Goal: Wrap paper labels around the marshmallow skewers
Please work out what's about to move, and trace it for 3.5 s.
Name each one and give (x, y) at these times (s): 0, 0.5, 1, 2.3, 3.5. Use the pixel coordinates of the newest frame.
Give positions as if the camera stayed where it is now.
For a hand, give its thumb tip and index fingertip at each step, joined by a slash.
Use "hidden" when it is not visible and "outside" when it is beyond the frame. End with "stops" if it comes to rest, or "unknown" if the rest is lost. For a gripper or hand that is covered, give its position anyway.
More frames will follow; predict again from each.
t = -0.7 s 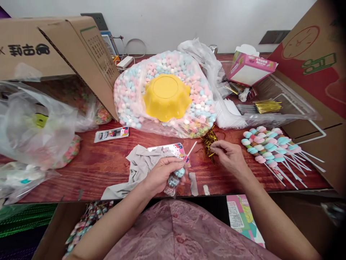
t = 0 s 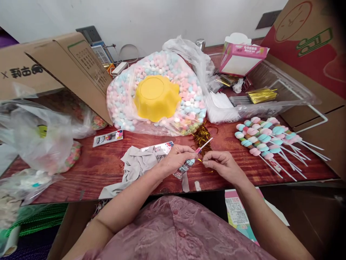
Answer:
wrapped marshmallow skewer: (185, 165) (183, 161) (179, 161) (153, 205) (157, 166)
gold twist tie: (200, 160) (190, 151) (183, 150) hidden hidden
left hand: (198, 156)/(197, 159) (190, 156)/(191, 163) (186, 153)/(180, 164) (168, 215)/(173, 211) (169, 200)/(171, 205)
right hand: (204, 162)/(206, 166) (194, 155)/(191, 158) (194, 157)/(191, 159) (180, 206)/(170, 206) (160, 168)/(168, 173)

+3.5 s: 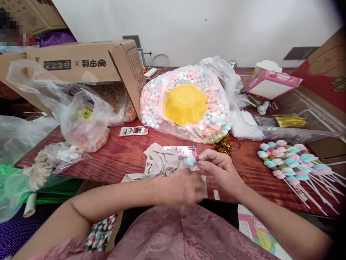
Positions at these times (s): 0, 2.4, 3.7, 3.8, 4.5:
pastel marshmallow skewer: hidden (245, 169) (233, 173) (232, 172) (244, 170)
clear printed wrapper sleeve: (181, 151) (182, 151) (183, 162) (185, 165) (186, 165)
left hand: (199, 196)/(199, 202) (189, 169)/(189, 170) (181, 168)/(183, 164) (183, 169)/(188, 165) (184, 172)/(187, 163)
right hand: (198, 163)/(203, 171) (262, 188)/(264, 186) (250, 191)/(251, 188) (248, 190)/(250, 188) (246, 190)/(248, 187)

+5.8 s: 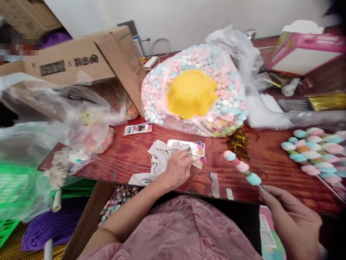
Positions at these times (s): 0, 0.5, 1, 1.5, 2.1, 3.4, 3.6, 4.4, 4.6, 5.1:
pastel marshmallow skewer: (242, 167) (236, 174) (229, 183) (220, 181) (213, 182) (214, 179) (207, 185) (210, 188) (211, 182) (219, 182)
clear printed wrapper sleeve: (189, 160) (196, 165) (193, 165) (194, 166) (194, 172) (196, 173) (197, 181) (198, 184) (199, 179) (203, 179)
left hand: (192, 161)/(192, 166) (195, 167)/(195, 170) (194, 165)/(193, 168) (197, 169)/(196, 171) (200, 177)/(204, 169) (200, 181)/(205, 177) (203, 185)/(210, 183) (203, 210)/(211, 191) (205, 192)/(206, 187) (202, 190)/(200, 182)
right hand: (260, 193)/(262, 188) (260, 198)/(258, 194) (256, 206)/(252, 202) (246, 203)/(241, 198) (243, 201)/(238, 199) (244, 197)/(234, 195) (231, 197)/(228, 203) (250, 202)/(238, 198) (242, 192)/(235, 192) (255, 191)/(247, 190)

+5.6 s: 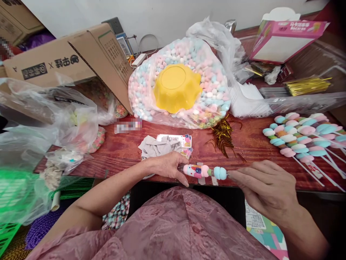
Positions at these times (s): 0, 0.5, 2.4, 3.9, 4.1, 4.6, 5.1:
pastel marshmallow skewer: (205, 171) (193, 173) (184, 175) (175, 149) (179, 151) (171, 149) (166, 145)
clear printed wrapper sleeve: (187, 170) (186, 172) (182, 175) (171, 142) (170, 143) (165, 143) (163, 141)
left hand: (192, 189)/(188, 178) (194, 195)/(191, 183) (189, 200)/(189, 181) (177, 127)/(174, 144) (175, 127)/(174, 142) (170, 129)/(169, 144) (174, 134)/(169, 144)
right hand: (239, 177)/(228, 176) (221, 175)/(215, 177) (205, 173)/(202, 180) (197, 163)/(194, 165) (201, 162)/(198, 164) (188, 165)/(185, 166) (183, 166)/(181, 168)

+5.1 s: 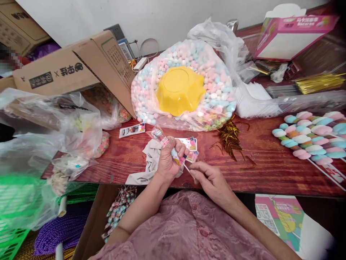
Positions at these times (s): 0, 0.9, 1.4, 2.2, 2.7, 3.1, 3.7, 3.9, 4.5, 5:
pastel marshmallow skewer: (171, 149) (185, 146) (206, 156) (219, 199) (194, 147) (213, 146) (212, 151) (210, 149) (213, 150) (229, 219)
clear printed wrapper sleeve: (168, 146) (185, 143) (207, 153) (219, 199) (195, 146) (214, 144) (214, 149) (212, 147) (215, 149) (233, 222)
gold twist tie: hidden hidden hidden hidden hidden hidden (201, 167) (199, 165) (199, 165) (199, 187)
left hand: (179, 139)/(174, 149) (203, 154)/(195, 163) (213, 189)/(191, 188) (200, 196)/(199, 199) (189, 165)/(185, 176) (208, 168)/(208, 174) (203, 169)/(201, 179) (198, 170)/(198, 179) (197, 164)/(197, 173) (203, 200)/(196, 205)
right hand: (189, 171)/(187, 173) (190, 175)/(193, 188) (213, 180)/(199, 181) (213, 198)/(222, 204) (221, 146)/(220, 148) (214, 166)/(214, 172) (204, 167)/(205, 171) (202, 164)/(207, 170) (201, 170)/(200, 169) (208, 196)/(207, 198)

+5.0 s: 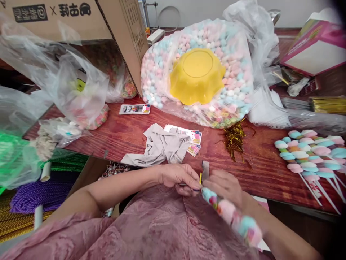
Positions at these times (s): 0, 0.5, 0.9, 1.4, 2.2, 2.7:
pastel marshmallow skewer: (227, 212) (225, 230) (205, 175) (201, 150) hidden hidden
clear printed wrapper sleeve: (230, 215) (227, 233) (206, 177) (201, 150) hidden hidden
left hand: (207, 191)/(196, 195) (208, 206)/(190, 209) (203, 163)/(197, 168) (206, 159)/(206, 125) (134, 185)/(140, 182) (188, 140)/(189, 141)
right hand: (208, 188)/(204, 190) (212, 199)/(200, 201) (210, 169)/(207, 170) (205, 154)/(206, 162) (178, 183)/(173, 187) (236, 187)/(228, 185)

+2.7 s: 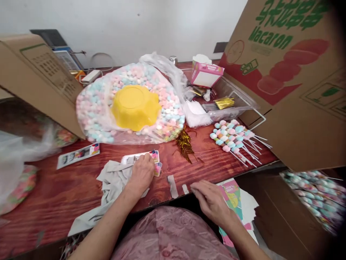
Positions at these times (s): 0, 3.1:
left hand: (149, 164)/(151, 164) (140, 173)/(145, 164)

